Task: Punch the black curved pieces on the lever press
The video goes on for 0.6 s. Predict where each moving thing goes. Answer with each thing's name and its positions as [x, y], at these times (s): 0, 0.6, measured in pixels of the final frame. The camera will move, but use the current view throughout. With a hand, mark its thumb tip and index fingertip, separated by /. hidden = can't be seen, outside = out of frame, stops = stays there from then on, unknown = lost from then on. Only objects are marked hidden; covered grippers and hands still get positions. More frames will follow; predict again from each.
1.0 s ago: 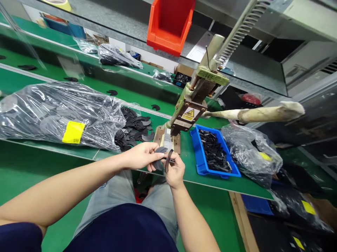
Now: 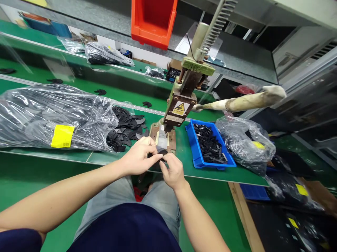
black curved pieces assembled on a strip: [161, 155] [161, 168]
right hand: [161, 163]/[159, 160] [168, 167]/[164, 166]

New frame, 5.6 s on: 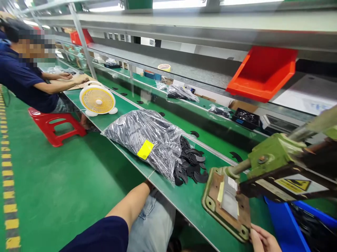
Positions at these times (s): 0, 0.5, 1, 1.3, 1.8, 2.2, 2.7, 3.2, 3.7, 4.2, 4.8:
thin black strip: hidden hidden hidden hidden hidden outside outside outside [233, 200] [236, 202] [235, 202]

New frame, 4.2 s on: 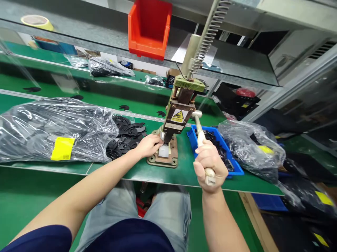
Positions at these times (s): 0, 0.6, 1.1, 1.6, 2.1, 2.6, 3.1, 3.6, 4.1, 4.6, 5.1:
black curved piece: hidden hidden hidden hidden hidden [144, 127] [149, 130] [156, 138] [161, 143] stops
left hand: [163, 144]/[164, 145] [162, 143]/[161, 142] [163, 143]/[162, 144] [144, 130]/[144, 125] [142, 130]/[140, 129] [144, 133]/[143, 129] [147, 132]/[149, 131] [161, 141]/[155, 139] [165, 141]/[160, 141] [166, 141]/[163, 141] [145, 149]/[141, 144]

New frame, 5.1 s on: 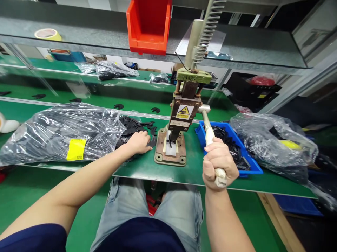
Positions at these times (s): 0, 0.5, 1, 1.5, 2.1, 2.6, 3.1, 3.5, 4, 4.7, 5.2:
tape-wrapped press lever: [212, 142] [211, 142] [211, 141] [210, 142] [210, 141] [209, 139] [209, 142] [209, 139] [215, 135] [255, 99] [255, 99]
thin black strip: [172, 141] [172, 141] [172, 141] [172, 141] [172, 141] [172, 141] [172, 141] [172, 141] [170, 141] [167, 163] [172, 169]
black curved piece: [171, 142] [171, 142] [171, 142] [171, 142] [171, 142] [171, 142] [171, 142] [171, 142] [170, 142] [164, 163] [168, 169]
black curved piece: [152, 142] [151, 140] [156, 144] [161, 136] [164, 134] [164, 137] [164, 137] [165, 138] [165, 141] [156, 162] [160, 166]
left hand: [152, 148]/[147, 143] [147, 143]/[148, 143] [157, 148]/[153, 148] [165, 137]/[162, 138] [168, 138]/[163, 139] [169, 139]/[166, 140] [171, 140]/[166, 139] [170, 140]/[166, 139] [169, 139]/[167, 141] [161, 157]/[154, 161] [168, 162]/[161, 165]
right hand: [205, 159]/[208, 167] [205, 159]/[209, 167] [204, 159]/[208, 167] [204, 159]/[207, 167] [204, 159]/[208, 167] [204, 157]/[208, 166] [205, 158]/[208, 167] [205, 157]/[210, 167] [219, 147]/[221, 151] [160, 164]/[163, 162] [166, 168]/[166, 167]

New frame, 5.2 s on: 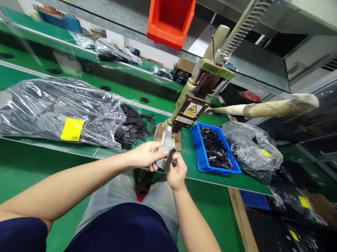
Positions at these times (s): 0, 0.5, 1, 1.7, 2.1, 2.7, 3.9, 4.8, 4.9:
black curved piece: [162, 157] [163, 161] [164, 164] hidden hidden hidden hidden hidden hidden
thin black strip: hidden hidden hidden hidden hidden hidden [237, 163] [245, 202] [231, 198]
left hand: [173, 153]/[163, 156] [166, 156]/[159, 158] [170, 162]/[167, 164] [156, 156]/[152, 159] [154, 155]/[150, 159] [154, 157]/[150, 159] [154, 157]/[148, 159] [156, 158]/[149, 159] [159, 161]/[154, 161]
right hand: [166, 159]/[166, 158] [168, 163]/[167, 159] [176, 166]/[174, 163] [204, 120]/[203, 123] unknown

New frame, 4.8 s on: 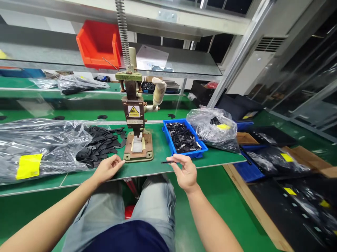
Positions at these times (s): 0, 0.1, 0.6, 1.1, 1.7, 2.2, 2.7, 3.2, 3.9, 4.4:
tape-wrapped press lever: [157, 96] [157, 96] [157, 96] [157, 96] [150, 119] [154, 125] stops
thin black strip: [168, 162] [160, 163] [131, 160] [123, 133] [130, 135] stops
black curved piece: hidden hidden hidden hidden hidden [120, 128] [124, 130] [123, 130] [129, 136] [129, 133]
left hand: [124, 162]/[120, 165] [125, 162]/[123, 164] [134, 172]/[136, 165] [127, 140]/[130, 140] [132, 140]/[136, 140] [117, 126]/[119, 124] [120, 135]/[124, 129] [122, 133]/[123, 131] [136, 135]/[132, 138] [139, 137]/[137, 138]
right hand: [171, 164]/[173, 156] [166, 166]/[168, 158] [147, 168]/[149, 161] [159, 122]/[160, 116] [146, 130]/[150, 136] [149, 140]/[151, 146] stops

